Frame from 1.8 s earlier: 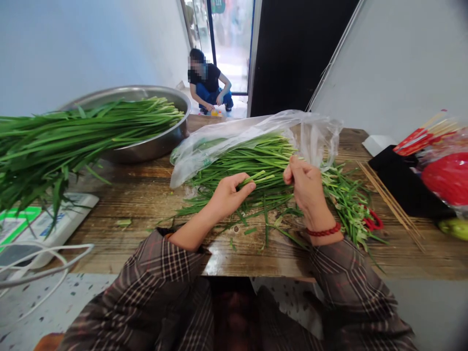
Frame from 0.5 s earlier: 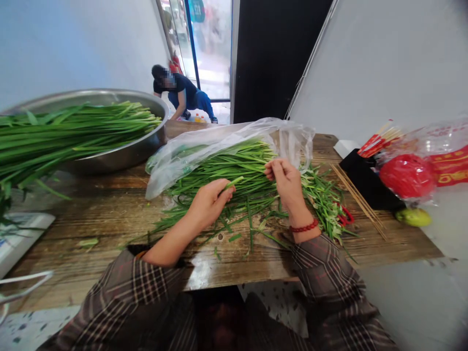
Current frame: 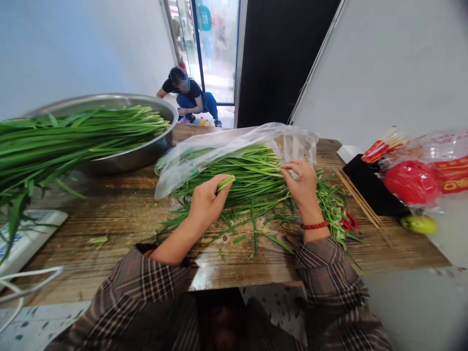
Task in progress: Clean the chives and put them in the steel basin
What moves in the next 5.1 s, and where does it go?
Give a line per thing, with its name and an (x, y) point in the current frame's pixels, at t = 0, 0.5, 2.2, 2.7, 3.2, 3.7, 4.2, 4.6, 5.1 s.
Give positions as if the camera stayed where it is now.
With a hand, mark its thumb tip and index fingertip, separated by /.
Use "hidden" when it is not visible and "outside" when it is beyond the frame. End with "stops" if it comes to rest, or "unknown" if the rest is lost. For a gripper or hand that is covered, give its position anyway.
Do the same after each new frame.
small bunch of green chives: (221, 185) (226, 189) (203, 172) (233, 191) (239, 192) (224, 186) (233, 194) (233, 189) (234, 188)
left hand: (229, 184)/(234, 180) (233, 185)/(240, 177) (214, 169)/(219, 172) (241, 193)/(242, 197) (234, 196)/(238, 192) (231, 183)/(233, 185) (235, 192)/(242, 188) (235, 189)/(234, 195) (234, 191)/(234, 197)
right hand: (282, 170)/(280, 171) (267, 178)/(263, 177) (236, 204)/(226, 203) (250, 184)/(250, 181) (282, 165)/(272, 173) (274, 169)/(273, 169) (262, 178)/(256, 185) (250, 187)/(248, 174) (255, 186)/(256, 178)

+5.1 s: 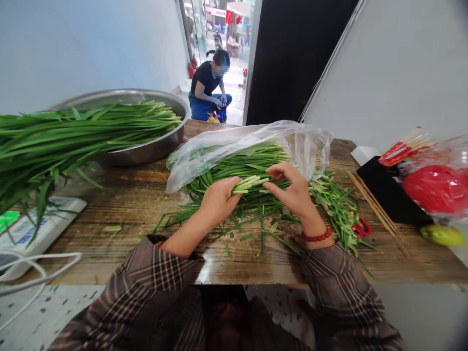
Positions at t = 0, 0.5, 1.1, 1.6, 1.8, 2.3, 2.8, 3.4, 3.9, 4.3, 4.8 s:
small bunch of green chives: (243, 185) (245, 191) (240, 185) (237, 183) (234, 184) (238, 190) (244, 190) (239, 187) (244, 200) (244, 201) (232, 184)
left hand: (243, 188)/(242, 194) (239, 195)/(246, 193) (240, 187)/(242, 179) (240, 184)/(241, 184) (241, 183)/(243, 182) (243, 184)/(248, 175) (245, 190)/(246, 193) (245, 187)/(248, 186) (247, 191)/(250, 187) (243, 192)/(251, 188) (243, 180)/(243, 180)
right hand: (265, 184)/(267, 175) (265, 179)/(264, 186) (266, 198)/(265, 190) (292, 171)/(289, 172) (290, 174)/(287, 174) (267, 185)/(264, 187) (259, 187)/(258, 168) (277, 182)/(274, 186) (259, 185)/(259, 188) (292, 163)/(284, 175) (291, 168)/(286, 166)

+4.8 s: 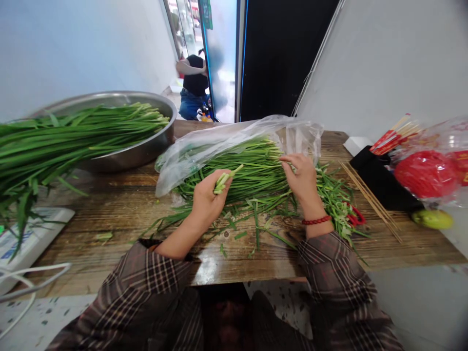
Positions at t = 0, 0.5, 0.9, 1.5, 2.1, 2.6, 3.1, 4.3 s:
small bunch of green chives: (221, 183) (228, 191) (233, 190) (224, 184) (231, 180) (237, 179) (235, 183) (236, 188)
left hand: (231, 178)/(233, 178) (232, 184)/(239, 172) (233, 191)/(238, 190) (234, 181)/(231, 190) (244, 176)/(248, 173) (249, 179)/(242, 191) (246, 183)/(237, 193) (245, 186)/(241, 195)
right hand: (282, 163)/(277, 161) (263, 175)/(260, 177) (290, 155)/(281, 165) (296, 161)/(295, 163) (290, 158)/(288, 160) (263, 176)/(264, 166) (279, 162)/(278, 160) (256, 179)/(258, 156)

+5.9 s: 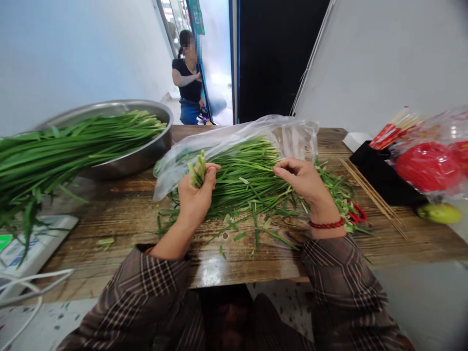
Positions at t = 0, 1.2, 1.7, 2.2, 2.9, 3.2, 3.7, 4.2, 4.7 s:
small bunch of green chives: hidden (227, 182) (229, 188) (232, 189) (224, 184) (226, 185) (223, 184) (237, 194) (232, 183)
right hand: (275, 170)/(274, 173) (261, 174)/(257, 165) (251, 183)/(251, 183) (301, 149)/(291, 160) (248, 196)/(245, 201) (289, 172)/(285, 174) (275, 177)/(273, 179) (262, 184)/(258, 188) (295, 156)/(286, 166)

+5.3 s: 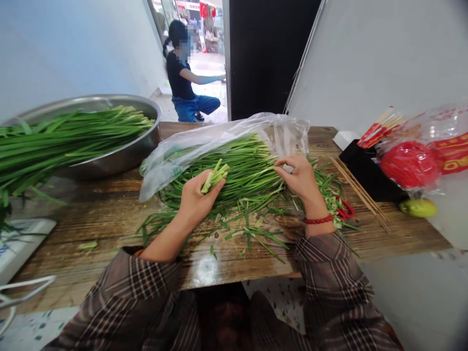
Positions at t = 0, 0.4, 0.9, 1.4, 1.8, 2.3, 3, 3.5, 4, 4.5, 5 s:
small bunch of green chives: (212, 178) (210, 178) (220, 183) (225, 185) (221, 183) (225, 185) (223, 184) (206, 175) (205, 175) (220, 184) (224, 183)
long thick chive stalk: hidden (246, 212) (246, 212) (246, 212) (246, 212) (246, 212) (246, 212) (246, 212) (244, 250) (234, 184) hidden
left hand: (225, 181)/(225, 182) (219, 175)/(222, 175) (228, 182)/(228, 183) (231, 184)/(228, 190) (230, 183)/(224, 192) (233, 184)/(225, 194) (229, 185)/(225, 191) (215, 175)/(215, 178) (214, 175)/(214, 178) (228, 184)/(226, 189) (228, 186)/(225, 189)
right hand: (275, 169)/(275, 169) (266, 169)/(265, 174) (259, 173)/(257, 177) (253, 173)/(251, 177) (262, 172)/(258, 167) (261, 166)/(257, 172) (258, 176)/(256, 161) (241, 238)/(219, 237) (229, 227)/(225, 229) (237, 187)/(235, 189) (244, 181)/(241, 177)

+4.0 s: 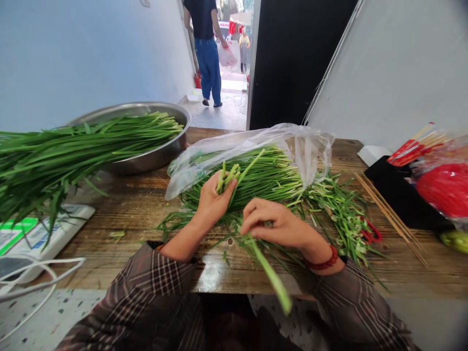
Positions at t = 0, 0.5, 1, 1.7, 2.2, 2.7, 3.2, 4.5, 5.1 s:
small bunch of green chives: (227, 179) (240, 190) (243, 189) (248, 192) (236, 185) (241, 188) (248, 195) (242, 189) (242, 189)
long thick chive stalk: (263, 261) (255, 192) hidden hidden hidden hidden hidden hidden hidden
left hand: (235, 180)/(234, 183) (248, 191)/(245, 195) (247, 192)/(244, 195) (252, 196)/(250, 199) (246, 188)/(244, 196) (251, 193)/(249, 196) (257, 198)/(257, 204) (250, 196)/(246, 203) (250, 196)/(246, 203)
right hand: (247, 234)/(243, 236) (257, 194)/(254, 196) (265, 189)/(261, 185) (262, 191)/(263, 183) (268, 186)/(274, 175) (270, 185)/(270, 185) (265, 187)/(266, 190) (275, 187)/(273, 191) (307, 169)/(301, 181)

